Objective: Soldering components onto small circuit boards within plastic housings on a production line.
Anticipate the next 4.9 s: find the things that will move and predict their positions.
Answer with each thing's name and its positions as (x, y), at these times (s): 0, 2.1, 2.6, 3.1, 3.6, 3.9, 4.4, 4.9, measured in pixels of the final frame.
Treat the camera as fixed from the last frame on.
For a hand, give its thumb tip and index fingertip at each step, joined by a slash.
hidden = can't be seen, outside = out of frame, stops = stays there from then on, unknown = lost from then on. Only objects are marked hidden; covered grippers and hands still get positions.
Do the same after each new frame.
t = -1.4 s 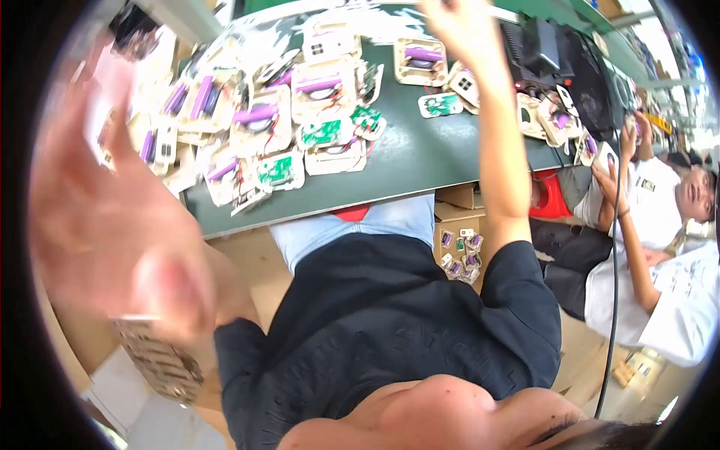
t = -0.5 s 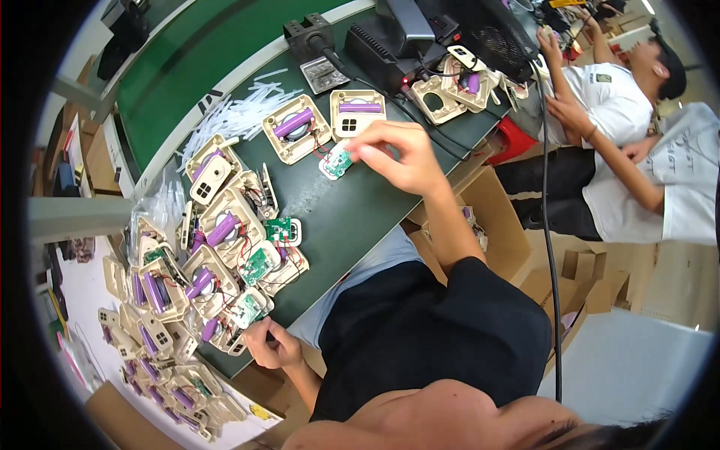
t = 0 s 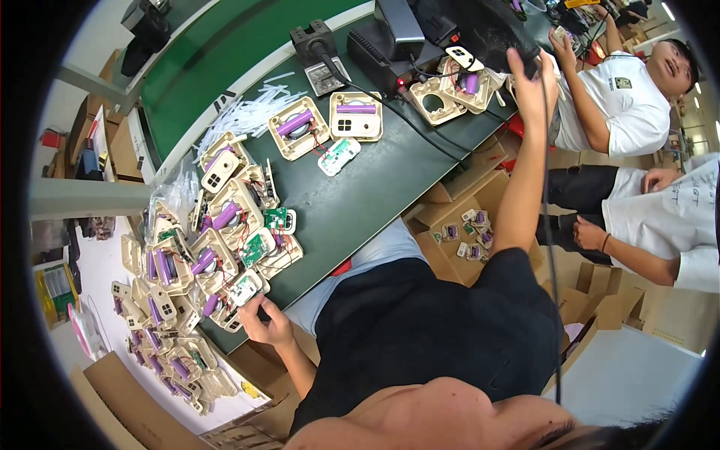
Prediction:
black soldering iron: (331, 63) (331, 63) (331, 63) (331, 63) (346, 43) (357, 53) (342, 106) (324, 98)
left hand: (260, 301)/(258, 296) outside (181, 446)/outside (149, 411)/(114, 404) (236, 313)/(224, 306) (314, 299)/(313, 295) (304, 269)/(300, 255) (275, 261)/(261, 238)
right hand: (508, 52)/(541, 50) (663, 107)/(691, 81) (444, 117)/(374, 15) (362, 100)/(370, 64) (340, 46)/(345, 30) (350, 53)/(351, 40) (411, 28)/(356, 47) (349, 51)/(355, 75)

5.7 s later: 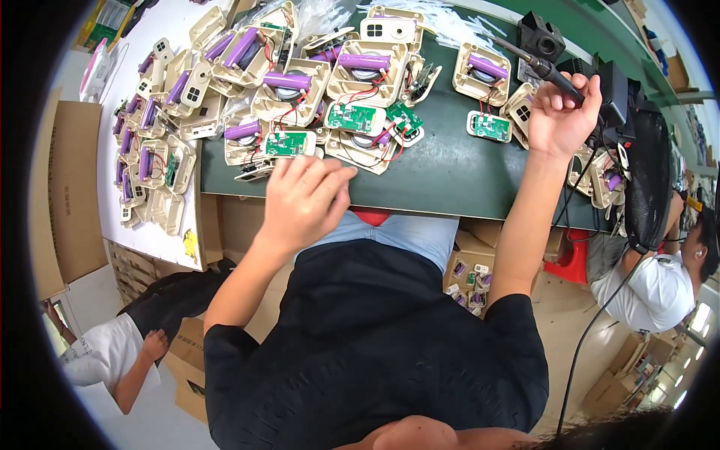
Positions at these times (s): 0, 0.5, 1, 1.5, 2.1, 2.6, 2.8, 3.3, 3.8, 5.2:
black soldering iron: (548, 71) (553, 79) (563, 62) (564, 71) (558, 71) (553, 71) (550, 67) (608, 85) (614, 82) (539, 94)
beige housing with purple battery and circuit board: (362, 147) (389, 173) (435, 150) (442, 158) (443, 158) (445, 161) (443, 158) (437, 157) stops
left hand: (337, 180)/(350, 168) (371, 210)/(384, 202) (404, 185)/(419, 165) (431, 169)/(450, 135) (432, 177)/(452, 143) (429, 169)/(446, 147) (427, 168)/(444, 144) (427, 52)/(431, 40) (416, 6)/(417, 3) (370, 202)/(381, 190)
right hand: (598, 80)/(577, 87) (603, 81)/(579, 90) (626, 86)/(577, 64) (607, 73)/(576, 73) (601, 76)/(564, 67) (597, 76)/(559, 68) (597, 74)/(562, 67) (625, 122)/(596, 108) (610, 110)/(579, 101) (639, 126)/(591, 95)

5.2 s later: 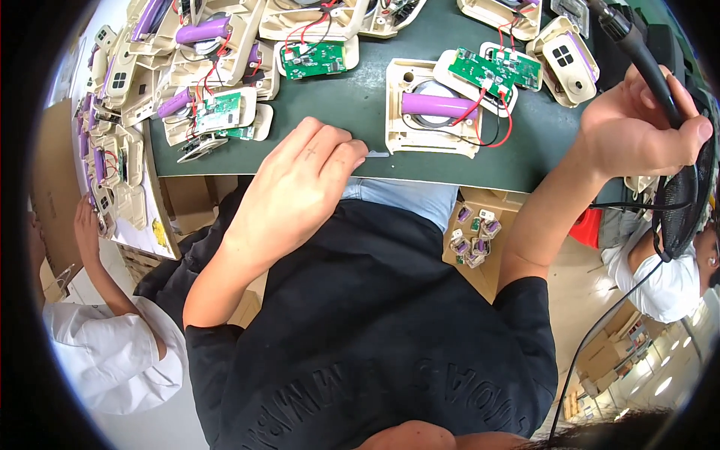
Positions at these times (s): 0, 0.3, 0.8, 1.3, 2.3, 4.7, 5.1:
black soldering iron: (632, 45) (642, 60) (653, 77) (653, 80) (639, 73) (525, 208) (541, 217)
thin translucent white strip: (374, 155) (375, 156) (443, 158) (440, 139) hidden hidden hidden
left hand: (345, 166)/(356, 152) (343, 167)/(354, 154) (411, 159)/(427, 151) (416, 150)/(426, 143) (407, 149)/(425, 126) (401, 160)/(410, 77) (408, 167)/(425, 76)

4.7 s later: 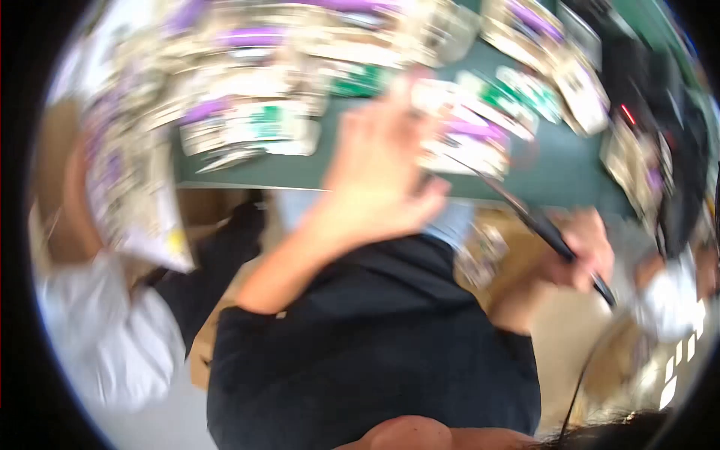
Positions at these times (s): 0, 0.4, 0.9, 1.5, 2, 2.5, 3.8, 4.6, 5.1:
black soldering iron: (543, 228) (556, 237) (541, 236) (539, 239) (531, 229) (529, 227) (576, 188) (588, 179) (569, 167)
beige housing with purple battery and circuit board: (467, 133) (478, 141) (472, 136) (469, 135) (468, 133) (468, 133) (462, 146) (446, 178) (291, 141)
left hand: (435, 183)/(451, 107) (443, 189)/(468, 108) (434, 174)/(456, 106) (428, 167)/(467, 108) (429, 179)/(468, 102) (429, 178)/(467, 105) (440, 192)/(444, 102) (423, 224)/(404, 143) (290, 195)/(210, 99)
right hand: (585, 266)/(567, 250) (590, 267)/(576, 255) (584, 261)/(562, 243) (582, 265)/(561, 248) (572, 248)/(553, 233) (567, 244)/(549, 230) (616, 208)/(595, 203) (623, 205)/(604, 196) (604, 189)/(582, 176)

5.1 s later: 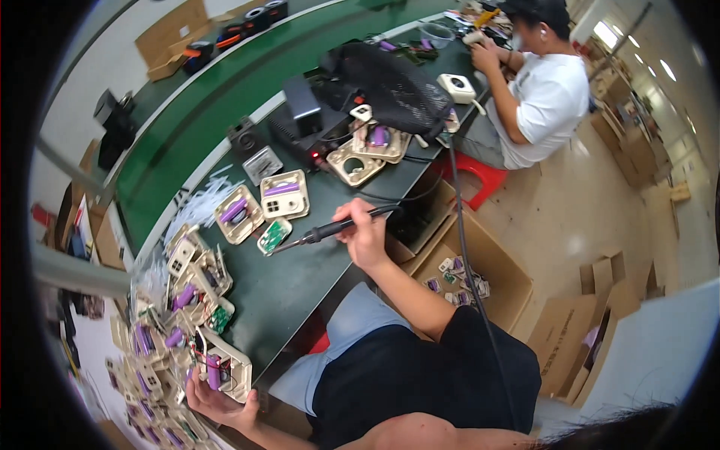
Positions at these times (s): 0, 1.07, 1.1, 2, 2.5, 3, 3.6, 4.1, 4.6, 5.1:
black soldering iron: (326, 231) (331, 233) (330, 233) (346, 231) (345, 244) (357, 226) (345, 218) (349, 219) (354, 214) (353, 214)
beige housing with purple battery and circuit board: (223, 369) (239, 339) (239, 339) (168, 176) (179, 147) (167, 157) stops
beige housing with purple battery and circuit board: (189, 299) (189, 299) (189, 299) (189, 299) (189, 299) (189, 299) (204, 288) (243, 309) (272, 306) (277, 305)
left hand: (251, 391)/(184, 379) (267, 368)/(198, 343) (267, 368)/(198, 343) (183, 212)/(137, 172) (185, 166)/(165, 140) (150, 280)/(142, 258) (206, 314)/(185, 266) (243, 341)/(214, 291) (281, 340)/(251, 296) (308, 347)/(305, 337)
right hand: (355, 202)/(340, 219) (356, 205)/(341, 220) (356, 204)/(341, 220) (375, 202)/(362, 221) (372, 216)/(359, 236) (387, 198)/(371, 218) (373, 190)/(358, 207) (375, 191)/(361, 209) (382, 187)/(364, 204) (380, 187)/(364, 204)

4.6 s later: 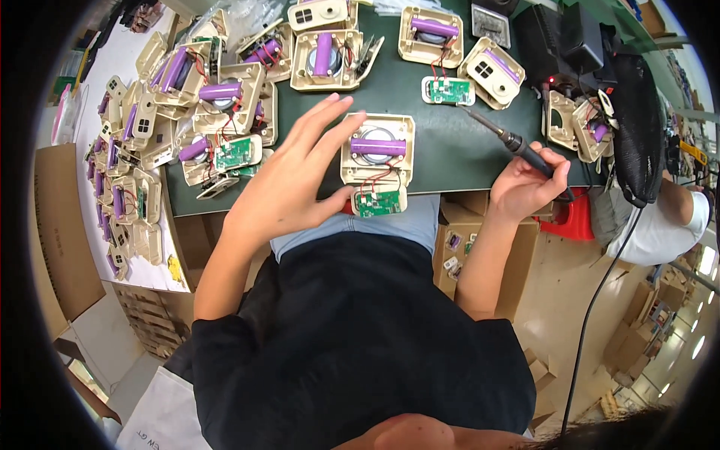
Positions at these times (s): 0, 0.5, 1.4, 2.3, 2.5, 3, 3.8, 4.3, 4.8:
black soldering iron: (526, 153) (526, 152) (528, 157) (531, 148) (537, 119) (424, 108) (424, 97) stops
beige housing with purple battery and circuit board: (377, 148) (379, 151) (379, 133) (381, 131) (383, 134) (383, 130) (377, 126) stops
left hand: (344, 187)/(369, 119) (366, 219)/(381, 213) (373, 124)/(373, 103) (383, 102)/(379, 100) (389, 97)/(383, 95) (378, 94)/(374, 90) (363, 153)/(367, 102) outside outside
right hand: (570, 166)/(544, 158) (570, 165)/(544, 158) (568, 163)/(544, 160) (573, 172)/(547, 151) (572, 180)/(551, 141) (377, 163)/(420, 132) (391, 146)/(426, 117) stops

